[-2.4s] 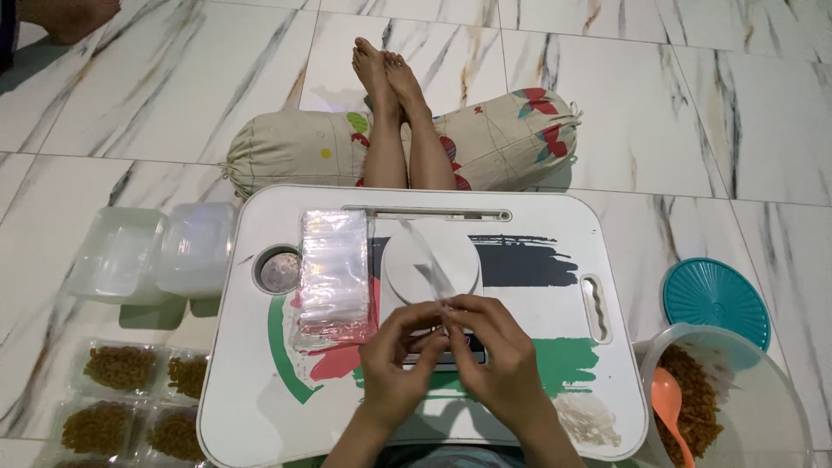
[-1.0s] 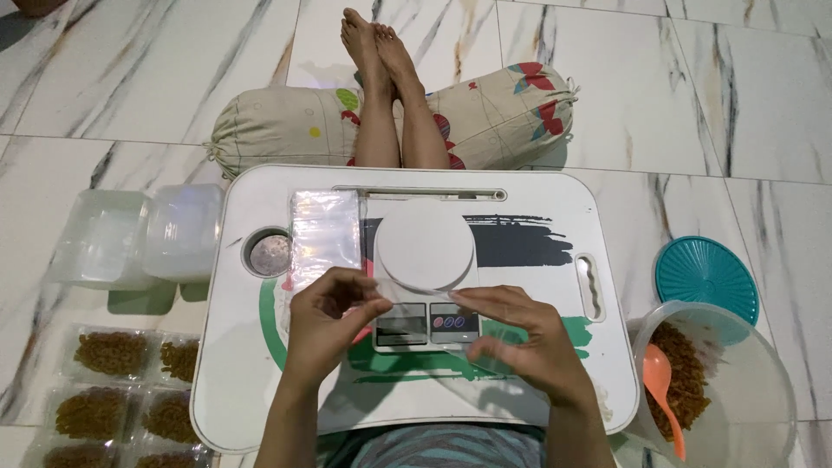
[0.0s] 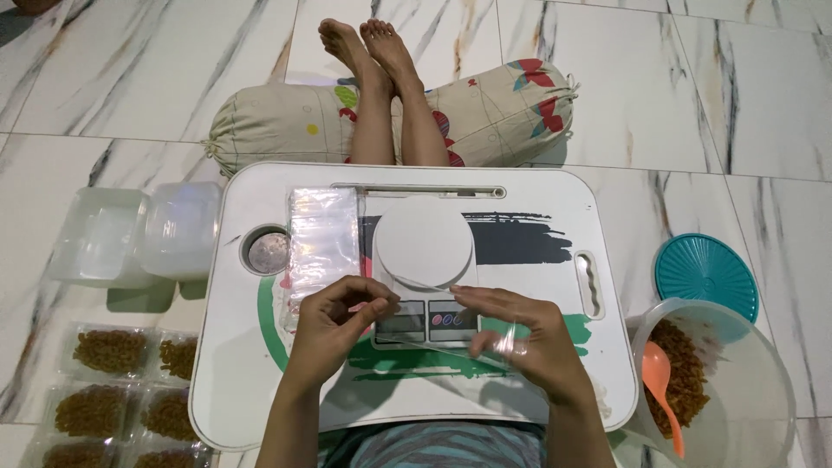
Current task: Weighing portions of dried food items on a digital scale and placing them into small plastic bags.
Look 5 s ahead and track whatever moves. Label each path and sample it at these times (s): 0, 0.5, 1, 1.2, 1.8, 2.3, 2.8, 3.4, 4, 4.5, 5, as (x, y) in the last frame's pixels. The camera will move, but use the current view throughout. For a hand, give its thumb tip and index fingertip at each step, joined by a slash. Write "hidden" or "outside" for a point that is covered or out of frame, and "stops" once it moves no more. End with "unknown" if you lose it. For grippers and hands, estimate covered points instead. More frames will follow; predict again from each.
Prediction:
small clear plastic bag: (449, 325) (448, 327) (449, 307) (448, 301) (444, 284) (451, 319) (430, 311) (426, 313) (416, 305) (420, 311) (430, 318)
orange plastic spoon: (658, 382) (658, 382) (658, 382) (658, 382) (658, 382) (658, 382) (660, 373) (729, 379) (660, 346) (683, 362) (694, 367)
left hand: (380, 301)/(387, 296) (380, 311)/(382, 299) (386, 294)/(381, 281) (382, 301)/(385, 299) (393, 303)/(391, 266) (455, 344)/(474, 293) (441, 331)/(446, 279) (440, 339)/(444, 281) (429, 349)/(419, 279) (432, 345)/(424, 281) (445, 348)/(435, 281)
right hand: (468, 355)/(458, 302) (472, 357)/(456, 310) (470, 341)/(466, 292) (469, 333)/(468, 288) (466, 317)/(468, 274) (506, 331)/(488, 318) (668, 390)/(681, 411) (709, 412)/(711, 414) (666, 380)/(652, 370) (698, 409)/(686, 403) (711, 418)/(700, 422)

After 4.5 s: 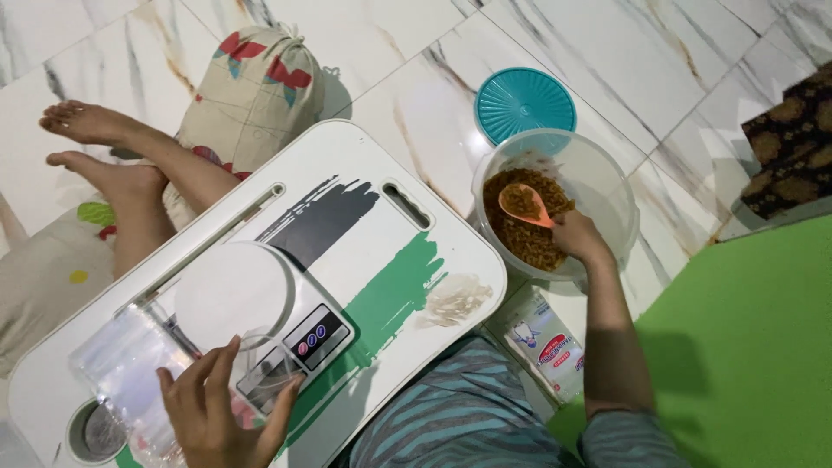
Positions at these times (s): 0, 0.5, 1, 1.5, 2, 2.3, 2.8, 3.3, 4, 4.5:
small clear plastic bag: (263, 369) (275, 369) (275, 355) (284, 342) (280, 342) (278, 338) (263, 333) (260, 300) (248, 290) (248, 290)
orange plastic spoon: (530, 209) (539, 207) (500, 198) (292, 305) (273, 321) (250, 327) (187, 331) (324, 265) (393, 351) (395, 355)
portion of dried brown macaroni: (520, 200) (530, 197) (497, 187) (323, 280) (311, 301) (296, 309) hidden hidden (226, 304) (226, 304)
left hand: (297, 387)/(235, 347) (305, 382)/(239, 343) (285, 366)/(214, 339) (294, 361)/(219, 336) (293, 362)/(212, 334) (293, 356)/(210, 329) (279, 342)/(185, 321) (276, 321)/(203, 275) (150, 380)/(86, 371) outside/(132, 457)
right hand: (562, 236)/(555, 236) (571, 237)/(569, 244) (546, 222)/(533, 211) (355, 297)/(335, 289) (361, 292)/(311, 278) (307, 289)/(293, 279) (245, 315)/(260, 315) (412, 269)/(373, 237) (442, 333)/(430, 325) (425, 339)/(439, 337)

